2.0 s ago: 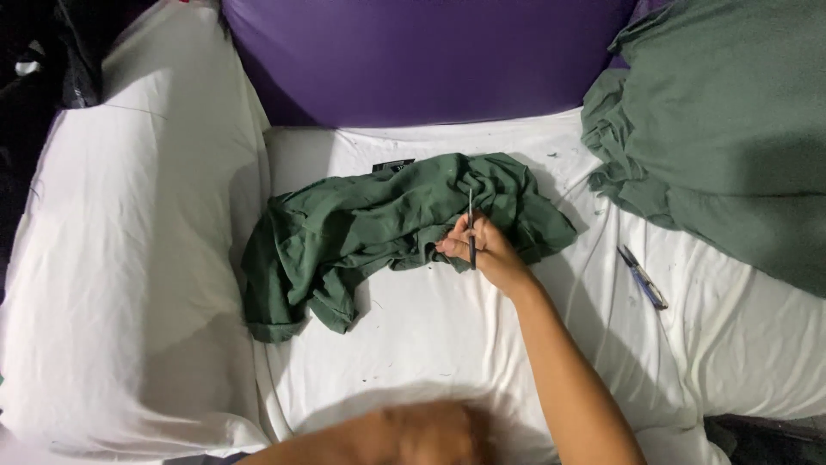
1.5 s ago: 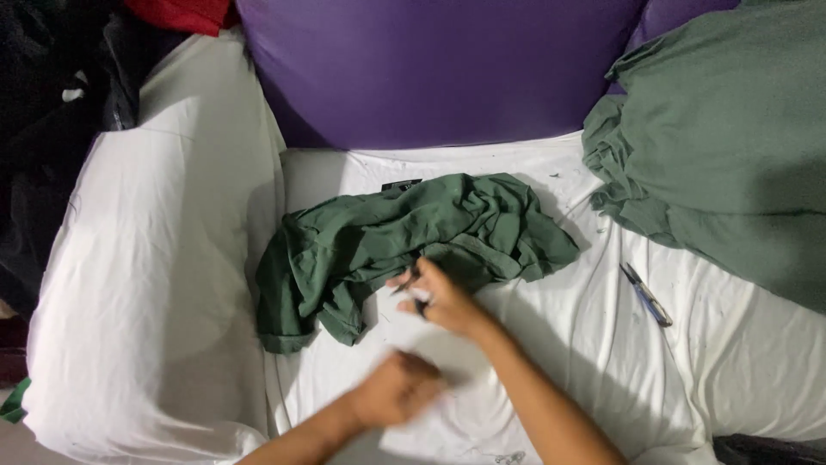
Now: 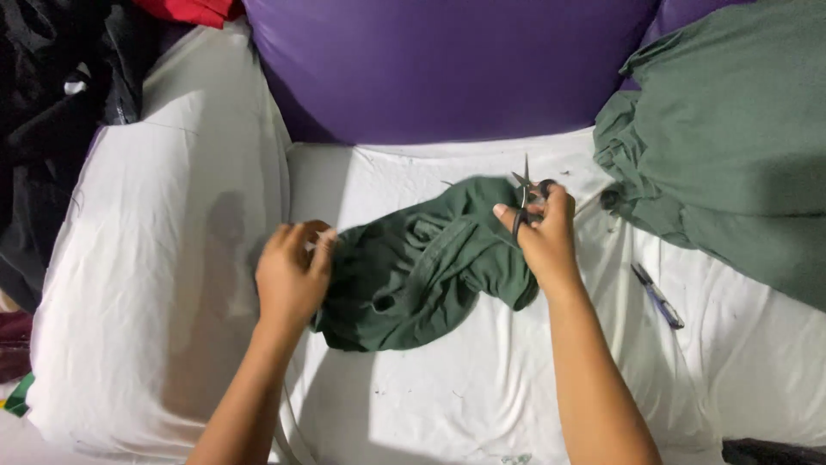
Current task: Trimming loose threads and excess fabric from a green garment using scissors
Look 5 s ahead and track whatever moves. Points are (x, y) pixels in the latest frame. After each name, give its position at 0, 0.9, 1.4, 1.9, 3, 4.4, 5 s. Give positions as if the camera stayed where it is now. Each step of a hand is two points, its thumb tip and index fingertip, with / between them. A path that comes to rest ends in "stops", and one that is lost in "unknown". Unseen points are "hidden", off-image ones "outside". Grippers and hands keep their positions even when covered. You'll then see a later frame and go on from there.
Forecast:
green garment with black tag: (419, 269) (409, 266) (413, 270) (413, 272) (424, 270) (421, 281) (421, 231)
black-handled scissors: (527, 200) (508, 239) (486, 236) (411, 231) (523, 226) (504, 223) (569, 184)
left hand: (335, 234)/(326, 231) (270, 254)/(285, 251) (316, 278)/(324, 270) (355, 276)/(345, 268) (371, 306)/(347, 259) (364, 260)/(356, 245) (311, 158)/(310, 185)
right hand: (497, 209)/(540, 188) (479, 248)/(502, 236) (466, 248)/(494, 238) (413, 245)/(412, 221) (504, 228)/(528, 221) (496, 244)/(514, 215) (537, 197)/(575, 172)

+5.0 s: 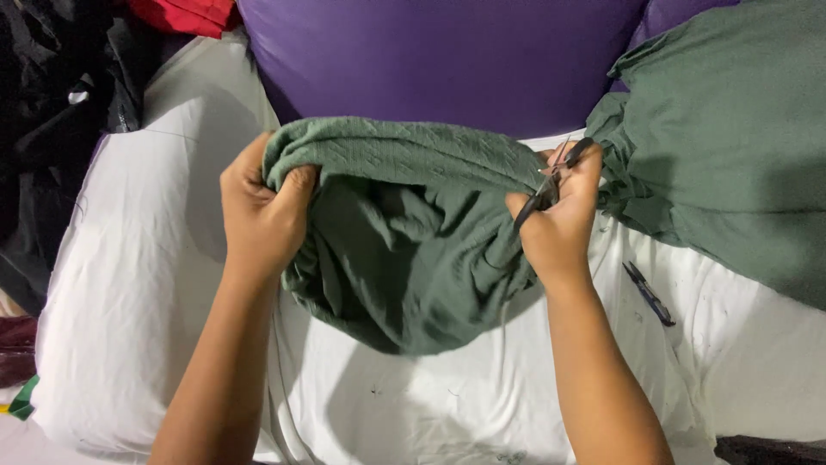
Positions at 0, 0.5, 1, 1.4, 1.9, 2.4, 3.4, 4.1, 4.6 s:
green garment with black tag: (410, 230) (413, 267) (415, 273) (413, 274) (415, 271) (412, 280) (417, 293) (406, 288) (411, 294)
black-handled scissors: (551, 183) (488, 300) (474, 296) (481, 265) (501, 263) (481, 247) (494, 246) (486, 263) (537, 299)
left hand: (303, 161)/(302, 187) (347, 323)/(348, 285) (373, 321)/(364, 285) (407, 327)/(395, 289) (414, 325)/(437, 297) (402, 313)/(409, 310) (436, 256)/(446, 255) (445, 315)/(451, 298) (424, 308)/(418, 285)
right hand: (522, 196)/(556, 171) (477, 319)/(487, 287) (458, 307)/(477, 280) (471, 271)/(497, 250) (478, 258)/(511, 258) (473, 255)/(491, 247) (462, 244)/(489, 237) (469, 278)/(494, 260) (504, 298)/(526, 290)

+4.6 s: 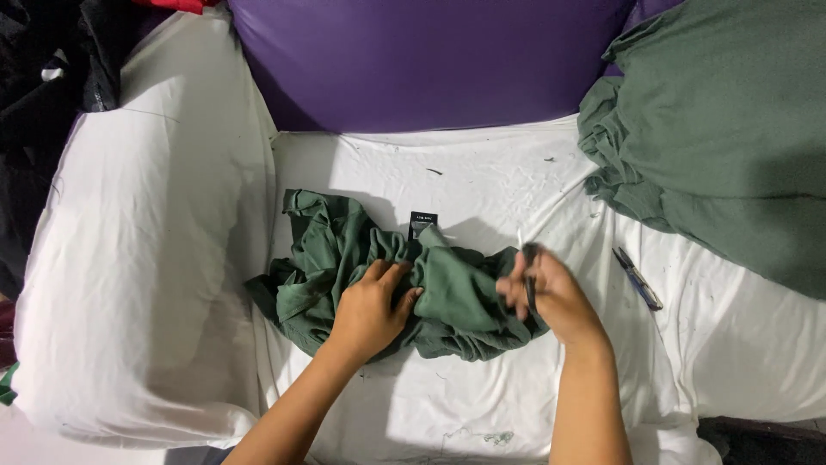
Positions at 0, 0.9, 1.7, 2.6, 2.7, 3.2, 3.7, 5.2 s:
green garment with black tag: (403, 278) (406, 198) (402, 254) stops
black-handled scissors: (528, 282) (514, 203) (502, 252) (509, 237) (505, 295) (435, 267) (469, 289) (482, 280)
left hand: (416, 292)/(410, 268) (333, 225)/(329, 213) (376, 284)/(374, 255) (393, 283)/(384, 286) (389, 277)/(381, 281) (414, 292)/(401, 259) (383, 268)/(377, 272) (426, 295)/(419, 260)
right hand: (495, 281)/(518, 273) (495, 227)/(520, 186) (480, 257)/(505, 247) (481, 233)/(497, 230) (481, 335)/(485, 308) (449, 279)/(458, 254) (480, 307)/(482, 274) (466, 290)/(484, 273)

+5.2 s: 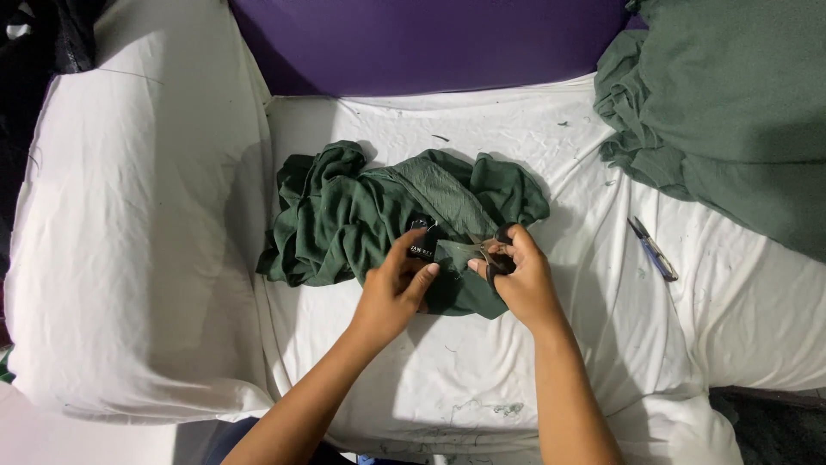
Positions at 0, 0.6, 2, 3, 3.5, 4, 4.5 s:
black-handled scissors: (490, 252) (502, 279) (465, 288) (493, 269) (449, 229) (460, 239) (442, 190)
left hand: (433, 269)/(425, 232) (435, 260)/(431, 236) (430, 274)/(432, 243) (407, 290)/(420, 275) (368, 254)/(365, 251) (385, 254)/(362, 218) (402, 280)/(393, 285)
right hand: (474, 262)/(493, 245) (486, 318)/(488, 250) (455, 316)/(488, 312) (482, 283)/(491, 252) (453, 241)/(466, 212) (453, 252)/(474, 231) (430, 208)/(458, 181)

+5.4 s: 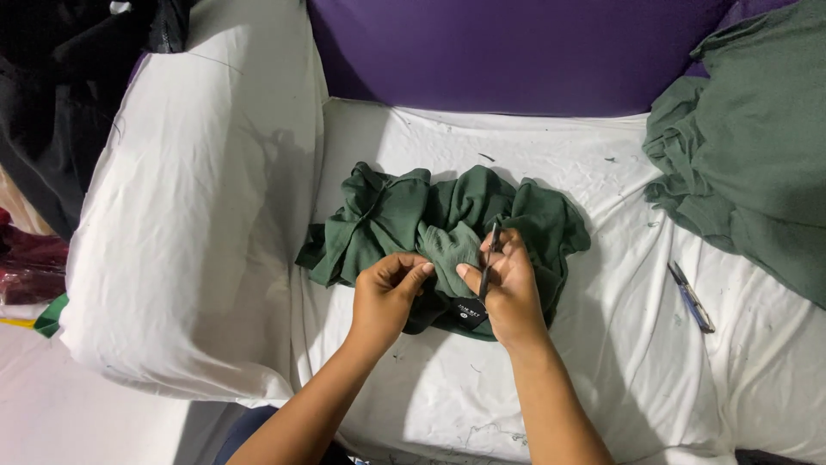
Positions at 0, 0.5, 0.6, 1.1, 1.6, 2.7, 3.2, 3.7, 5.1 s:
black-handled scissors: (490, 258) (481, 276) (483, 276) (530, 271) (595, 262) (448, 245) (477, 269) (470, 287) (475, 238)
left hand: (430, 267)/(429, 267) (432, 267)/(424, 252) (431, 266)/(426, 253) (398, 249)/(370, 215) (328, 246)/(319, 243) (434, 254)/(429, 249) (405, 239)/(412, 244) (401, 254)/(398, 272) (417, 281)/(404, 290)
right hand: (456, 267)/(484, 248) (460, 287)/(480, 264) (461, 287)/(481, 263) (504, 284)/(536, 256) (573, 275)/(602, 249) (439, 263)/(457, 235) (446, 278)/(467, 263) (449, 303)/(440, 291) (458, 243)/(481, 232)

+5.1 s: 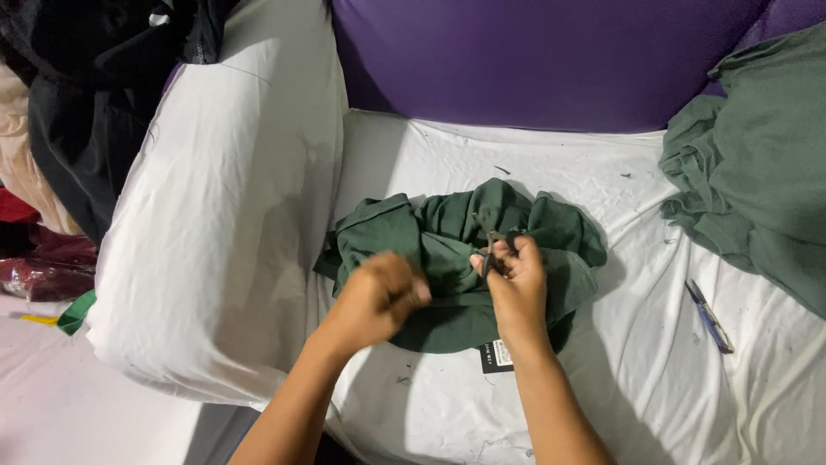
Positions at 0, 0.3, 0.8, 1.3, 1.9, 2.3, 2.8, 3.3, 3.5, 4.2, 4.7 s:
green garment with black tag: (458, 262) (460, 264) (462, 232) (473, 254) (470, 255) stops
black-handled scissors: (492, 251) (526, 268) (524, 223) (587, 267) (514, 245) (447, 191) (507, 197) (482, 189) (492, 227) (523, 271) (474, 321)
left hand: (435, 292)/(421, 301) (424, 256)/(410, 246) (387, 203)/(377, 202) (377, 304)/(374, 291) (384, 300)/(373, 289) (393, 256)/(384, 231) (382, 271)/(384, 253) (384, 278)/(381, 260) (377, 265)/(369, 250) (374, 253)/(364, 242) (370, 252)/(362, 236)
right hand: (474, 255)/(498, 245) (496, 271)/(522, 257) (528, 236)/(544, 213) (562, 284)/(604, 261) (500, 249)/(528, 237) (451, 209)/(464, 194) (499, 203)/(519, 199) (472, 195)/(494, 185) (488, 226)/(497, 226) (486, 275)/(518, 265) (453, 333)/(469, 306)

